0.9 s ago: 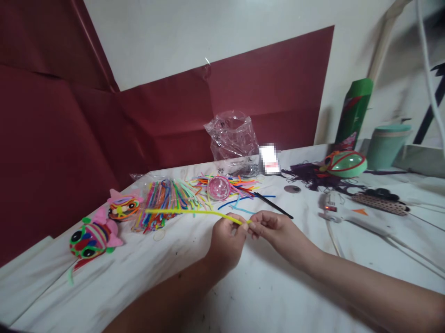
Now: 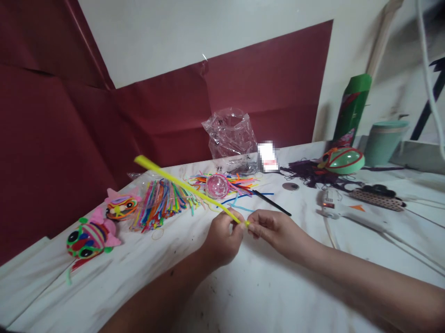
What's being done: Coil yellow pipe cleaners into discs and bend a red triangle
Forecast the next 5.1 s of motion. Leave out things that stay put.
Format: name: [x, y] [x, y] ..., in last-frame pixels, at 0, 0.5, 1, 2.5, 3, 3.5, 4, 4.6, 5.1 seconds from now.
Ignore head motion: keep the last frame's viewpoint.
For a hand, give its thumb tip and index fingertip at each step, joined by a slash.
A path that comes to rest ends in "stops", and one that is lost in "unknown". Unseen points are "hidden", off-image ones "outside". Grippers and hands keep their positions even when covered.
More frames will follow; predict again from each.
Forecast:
yellow pipe cleaner: [195, 191] [196, 208] [193, 214] [192, 217] [190, 216] [213, 200] [195, 214] [193, 209] [195, 227]
left hand: [243, 226]/[244, 227] [244, 225]/[245, 226] [243, 223]/[242, 223] [245, 222]/[245, 228] [247, 224]/[245, 227] [250, 238]/[251, 238] [248, 226]/[245, 228] [246, 227]/[244, 228] [246, 223]/[245, 227]
right hand: [249, 225]/[251, 233] [250, 224]/[252, 232] [249, 224]/[251, 231] [249, 221]/[252, 230] [251, 221]/[254, 229] [258, 235]/[261, 242] [250, 222]/[253, 231] [250, 228]/[253, 233] [251, 220]/[256, 229]

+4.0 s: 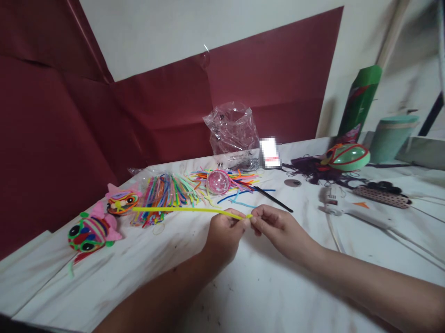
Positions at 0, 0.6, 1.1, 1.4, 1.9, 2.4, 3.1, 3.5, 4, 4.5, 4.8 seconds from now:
yellow pipe cleaner: [195, 209] [193, 204] [195, 222] [202, 207] [200, 201] [199, 200] [195, 209] [211, 215] [193, 216] [214, 223] [195, 210]
left hand: [248, 221]/[246, 224] [247, 222]/[245, 223] [246, 219]/[246, 222] [248, 226]/[251, 228] [246, 218]/[246, 226] [247, 220]/[247, 225] [249, 220]/[248, 226] [250, 229]/[251, 232] [247, 219]/[244, 223] [248, 230]/[250, 234] [246, 218]/[242, 220]
right hand: [251, 218]/[254, 226] [251, 223]/[254, 229] [252, 215]/[257, 224] [256, 228]/[261, 235] [251, 218]/[256, 225] [249, 214]/[256, 223] [251, 217]/[254, 225] [260, 227]/[261, 235] [248, 219]/[251, 223] [258, 230]/[260, 237] [249, 218]/[250, 223]

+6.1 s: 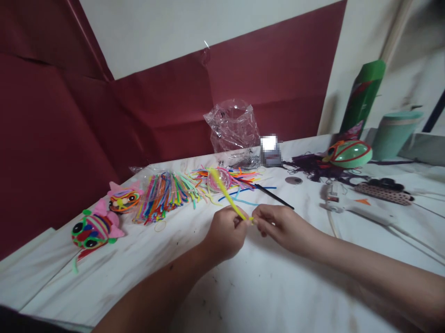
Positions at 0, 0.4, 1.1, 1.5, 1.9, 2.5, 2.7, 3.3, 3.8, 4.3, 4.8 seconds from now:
yellow pipe cleaner: [229, 199] [204, 201] [212, 194] [205, 198] [214, 202] [206, 200] [210, 198] [212, 199] [227, 196] [214, 207] [216, 203]
left hand: [247, 221]/[250, 225] [249, 216]/[249, 223] [249, 221]/[251, 224] [247, 215]/[246, 218] [249, 222]/[252, 226] [248, 217]/[246, 221] [249, 218]/[246, 221] [246, 217]/[247, 219] [246, 225]/[249, 227] [244, 226]/[244, 228] [241, 226]/[241, 229]
right hand: [255, 220]/[257, 227] [253, 213]/[256, 223] [256, 223]/[262, 231] [252, 215]/[254, 223] [257, 222]/[259, 230] [250, 216]/[254, 223] [251, 217]/[254, 225] [254, 217]/[258, 224] [254, 226]/[255, 233] [253, 225]/[255, 232] [248, 225]/[250, 231]

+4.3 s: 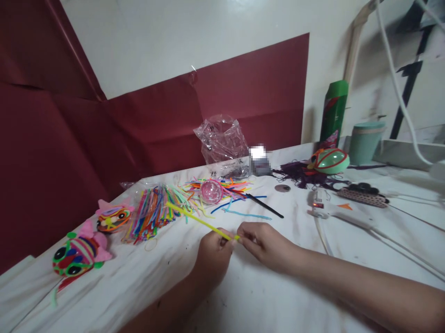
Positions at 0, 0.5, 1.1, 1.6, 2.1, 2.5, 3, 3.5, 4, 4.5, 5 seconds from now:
yellow pipe cleaner: [204, 223] [206, 219] [202, 231] [208, 226] [219, 224] [203, 220] [216, 221] [200, 227] [204, 230] [202, 224] [209, 228]
left hand: [234, 241]/[235, 243] [232, 241]/[232, 245] [235, 240]/[235, 246] [234, 244]/[236, 247] [236, 248]/[238, 253] [233, 239]/[232, 243] [236, 248]/[237, 253] [231, 236]/[229, 240] [233, 238]/[235, 244] [231, 239]/[231, 242] [234, 243]/[235, 244]
right hand: [243, 240]/[245, 246] [238, 240]/[240, 246] [237, 231]/[242, 240] [243, 242]/[245, 248] [246, 247]/[249, 256] [235, 237]/[239, 245] [244, 248]/[248, 257] [234, 238]/[235, 242] [240, 236]/[244, 245] [235, 240]/[238, 246] [241, 242]/[246, 249]

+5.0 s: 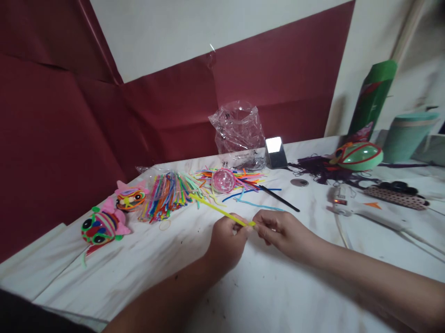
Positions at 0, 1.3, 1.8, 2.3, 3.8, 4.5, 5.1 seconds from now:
yellow pipe cleaner: [223, 212] [242, 221] [224, 212] [233, 214] [227, 212] [243, 219] [232, 215]
left hand: [249, 228]/[249, 229] [254, 241]/[256, 244] [249, 227]/[248, 228] [251, 233]/[251, 235] [250, 227]/[250, 232] [252, 235]/[255, 239] [250, 230]/[250, 233]
right hand: [256, 227]/[260, 235] [261, 240]/[265, 250] [254, 223]/[257, 232] [255, 231]/[261, 240] [252, 219]/[259, 228] [258, 235]/[263, 243] [256, 227]/[260, 235]

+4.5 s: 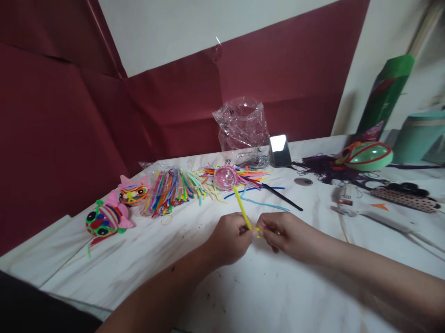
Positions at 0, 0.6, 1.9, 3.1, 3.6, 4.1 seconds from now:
yellow pipe cleaner: [245, 216] [234, 212] [240, 219] [229, 214] [236, 216] [237, 217]
left hand: [254, 232]/[256, 236] [252, 227]/[252, 230] [256, 233]/[257, 236] [248, 219]/[251, 227] stops
right hand: [260, 233]/[264, 240] [258, 224]/[262, 232] [260, 230]/[268, 240] [254, 219]/[254, 224] [259, 220]/[261, 227] [256, 221]/[261, 232]

